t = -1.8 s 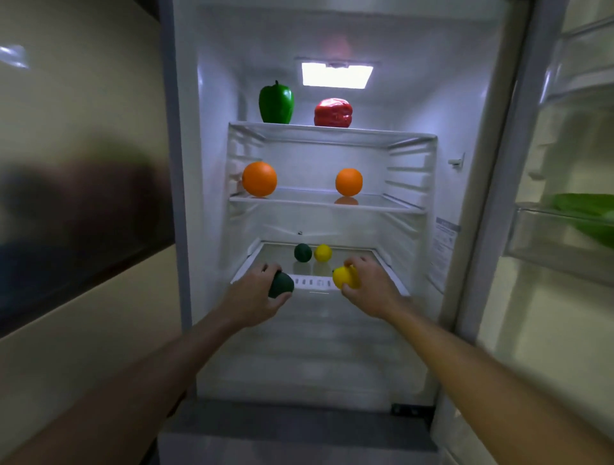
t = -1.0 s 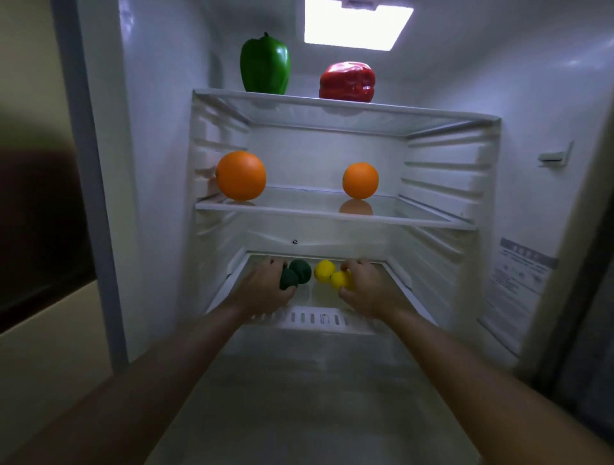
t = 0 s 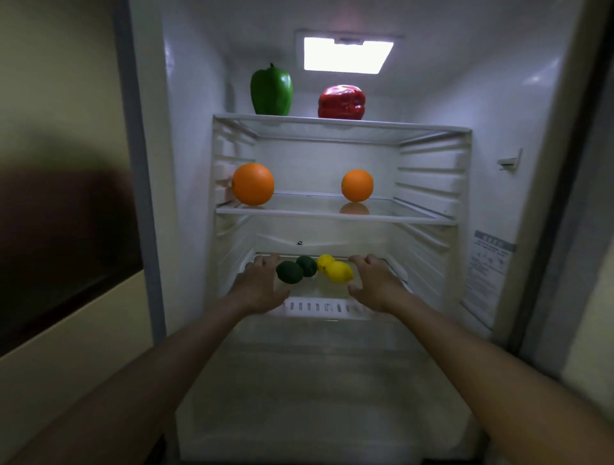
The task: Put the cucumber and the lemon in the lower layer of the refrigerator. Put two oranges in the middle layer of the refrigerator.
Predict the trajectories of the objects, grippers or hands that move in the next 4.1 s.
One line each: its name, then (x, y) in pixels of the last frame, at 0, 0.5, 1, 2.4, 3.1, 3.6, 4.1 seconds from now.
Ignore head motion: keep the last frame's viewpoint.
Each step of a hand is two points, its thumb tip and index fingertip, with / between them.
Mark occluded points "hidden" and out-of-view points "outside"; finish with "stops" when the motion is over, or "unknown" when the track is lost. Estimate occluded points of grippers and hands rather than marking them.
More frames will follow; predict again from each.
left hand: (290, 288)/(278, 254) (274, 342)/(263, 296) outside/(279, 386) unknown
right hand: (346, 286)/(350, 256) (362, 330)/(362, 287) outside/(432, 404) unknown

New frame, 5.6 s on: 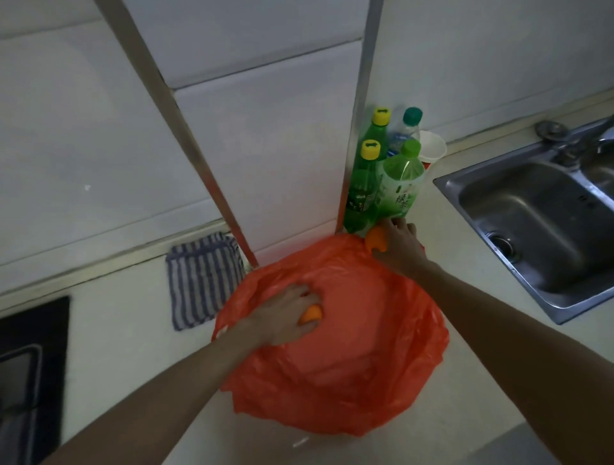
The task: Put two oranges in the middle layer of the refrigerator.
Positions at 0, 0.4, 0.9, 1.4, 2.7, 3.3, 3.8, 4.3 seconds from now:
small orange: (309, 314) (308, 316) (258, 327) outside hidden hidden hidden hidden
large round orange: (379, 240) (378, 241) (362, 250) (92, 352) hidden hidden hidden hidden
left hand: (319, 319)/(320, 301) (314, 330)/(321, 294) (271, 341)/(273, 291) outside unknown
right hand: (373, 253)/(381, 217) (369, 254)/(379, 216) (352, 268)/(366, 223) (38, 438)/(104, 312) unknown

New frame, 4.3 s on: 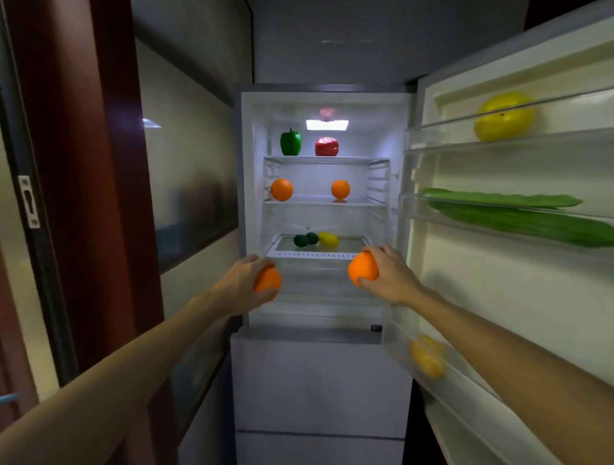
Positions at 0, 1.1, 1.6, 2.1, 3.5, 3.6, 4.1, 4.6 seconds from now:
small orange: (267, 280) (292, 206) (301, 203) (303, 188) (310, 191) stops
large round orange: (364, 269) (333, 194) (330, 201) (325, 185) (327, 188) stops
left hand: (279, 291)/(275, 260) (301, 213)/(299, 191) (308, 209)/(306, 190) (311, 190)/(307, 174) (315, 189)/(310, 176) (314, 189)/(309, 176) (302, 197)/(293, 181) (284, 216)/(276, 199)
right hand: (357, 281)/(364, 249) (328, 201)/(333, 176) (326, 204)/(333, 183) (318, 189)/(327, 171) (325, 189)/(333, 173) (326, 190)/(334, 174) (322, 200)/(330, 181) (313, 224)/(316, 196)

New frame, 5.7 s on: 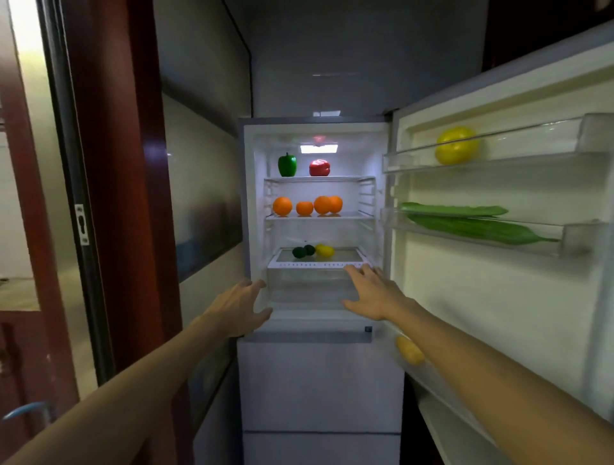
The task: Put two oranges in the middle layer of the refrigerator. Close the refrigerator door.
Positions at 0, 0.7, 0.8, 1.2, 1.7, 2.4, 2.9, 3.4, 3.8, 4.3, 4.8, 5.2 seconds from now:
refrigerator door: (499, 244) (499, 244) (499, 244) (499, 244) (519, 240) (503, 244) (467, 245) (388, 243) (349, 240) (327, 241) (327, 231) (326, 217)
left hand: (274, 307)/(266, 282) (433, 363)/(414, 325) (478, 372)/(452, 328) outside/(588, 328) outside/(605, 323) (593, 370)/(561, 314) (514, 331)/(473, 305) (401, 329)/(347, 276) (323, 307)/(280, 250) (269, 284)/(228, 238) (248, 271)/(219, 235) (249, 263)/(220, 232)
right hand: (341, 299)/(345, 261) (507, 379)/(502, 324) (556, 391)/(549, 330) outside outside outside (607, 356)/(569, 312) (433, 344)/(414, 303) (342, 312)/(327, 278) (294, 279)/(284, 249) (257, 240)/(248, 209) (250, 234)/(244, 208)

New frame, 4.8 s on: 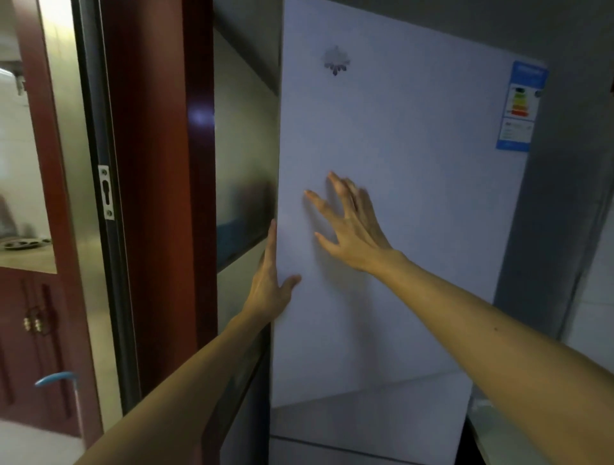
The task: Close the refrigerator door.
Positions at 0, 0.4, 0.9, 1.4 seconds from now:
refrigerator door: (393, 225) (388, 206) stops
left hand: (304, 270)/(272, 220) (301, 258)/(269, 216) (305, 255)/(270, 216) (306, 247)/(274, 211)
right hand: (318, 231)/(311, 189) (303, 221)/(299, 188) (302, 214)/(299, 186) (303, 213)/(299, 185)

